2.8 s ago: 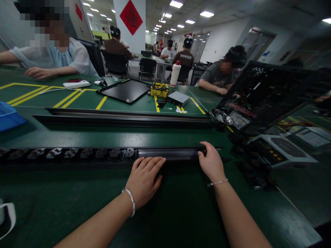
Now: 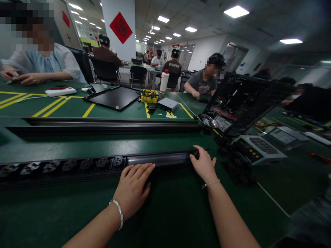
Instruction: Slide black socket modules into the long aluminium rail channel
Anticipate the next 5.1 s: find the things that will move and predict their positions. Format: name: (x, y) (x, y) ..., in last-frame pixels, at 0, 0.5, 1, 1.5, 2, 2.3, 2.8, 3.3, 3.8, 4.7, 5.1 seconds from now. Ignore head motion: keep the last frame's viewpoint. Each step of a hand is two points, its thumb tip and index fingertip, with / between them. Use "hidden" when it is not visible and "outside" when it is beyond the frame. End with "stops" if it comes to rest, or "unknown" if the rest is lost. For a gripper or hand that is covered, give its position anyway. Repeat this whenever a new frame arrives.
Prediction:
black socket module: (195, 154) (196, 153) (196, 153) (197, 154) (197, 153) (197, 153) (197, 153) (200, 153) (201, 154) stops
right hand: (193, 155)/(193, 147) (193, 155)/(193, 147) (194, 155)/(194, 147) (194, 154)/(195, 147) (194, 154)/(196, 147) (194, 154)/(196, 147) (195, 154)/(196, 147) (196, 154)/(198, 147) (196, 154)/(199, 147) (198, 154)/(199, 147) (199, 154)/(202, 147)

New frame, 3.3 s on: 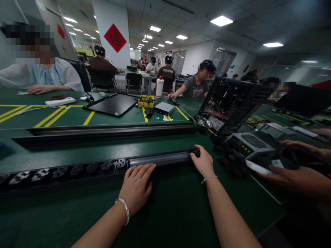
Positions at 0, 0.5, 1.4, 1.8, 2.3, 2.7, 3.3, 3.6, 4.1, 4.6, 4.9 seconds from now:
black socket module: (197, 152) (198, 152) (199, 152) (200, 152) (201, 152) (201, 152) (202, 152) stops
right hand: (193, 153)/(195, 146) (193, 153)/(195, 146) (195, 153)/(196, 146) (196, 153)/(199, 146) (196, 152)/(200, 145) (196, 152)/(200, 145) stops

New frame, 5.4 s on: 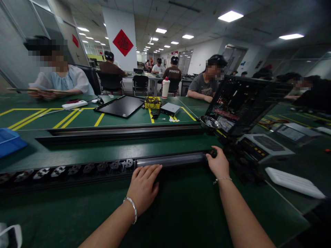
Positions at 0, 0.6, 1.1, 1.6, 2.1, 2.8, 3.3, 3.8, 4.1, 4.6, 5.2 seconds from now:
black socket module: (213, 153) (214, 154) (215, 153) (216, 153) (216, 153) (218, 154) (220, 154) (221, 154) (222, 154) stops
right hand: (208, 154)/(212, 147) (208, 154)/(212, 148) (209, 154)/(213, 148) (210, 154)/(213, 148) (211, 154)/(214, 147) (211, 153)/(218, 147) (214, 153)/(218, 149) (215, 153)/(220, 150) (215, 153)/(222, 150) stops

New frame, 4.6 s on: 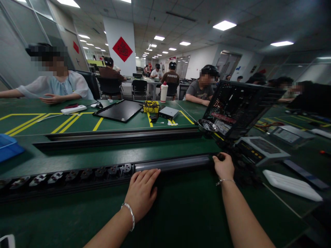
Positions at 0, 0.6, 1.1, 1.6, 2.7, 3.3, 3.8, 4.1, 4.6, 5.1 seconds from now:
black socket module: (221, 157) (222, 157) (234, 156) (227, 154) hidden hidden hidden hidden hidden hidden
black socket module: (127, 168) (127, 168) (127, 168) (127, 168) (123, 168) (126, 163) (128, 164) (129, 164) stops
left hand: (153, 186)/(161, 171) (153, 186)/(161, 170) (153, 186)/(161, 171) (155, 187)/(162, 170) (118, 178)/(122, 161) (120, 174)/(121, 159) (122, 175)/(124, 161) (121, 175)/(124, 164) (120, 175)/(123, 170) (119, 176)/(125, 170)
right hand: (214, 156)/(219, 153) (216, 156)/(220, 154) (232, 157)/(236, 150) (223, 155)/(228, 148) (121, 176)/(126, 162) (124, 166)/(126, 159) (126, 165)/(127, 162) (126, 165)/(127, 163) (127, 165)/(128, 162) (127, 165)/(131, 159)

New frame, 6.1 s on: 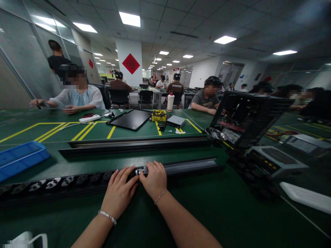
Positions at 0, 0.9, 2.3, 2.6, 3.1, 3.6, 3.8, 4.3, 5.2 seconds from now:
right hand: (143, 172)/(145, 165) (143, 172)/(148, 165) (145, 171)/(151, 163) (145, 171)/(151, 166) (147, 171)/(151, 166) (147, 171)/(155, 163) stops

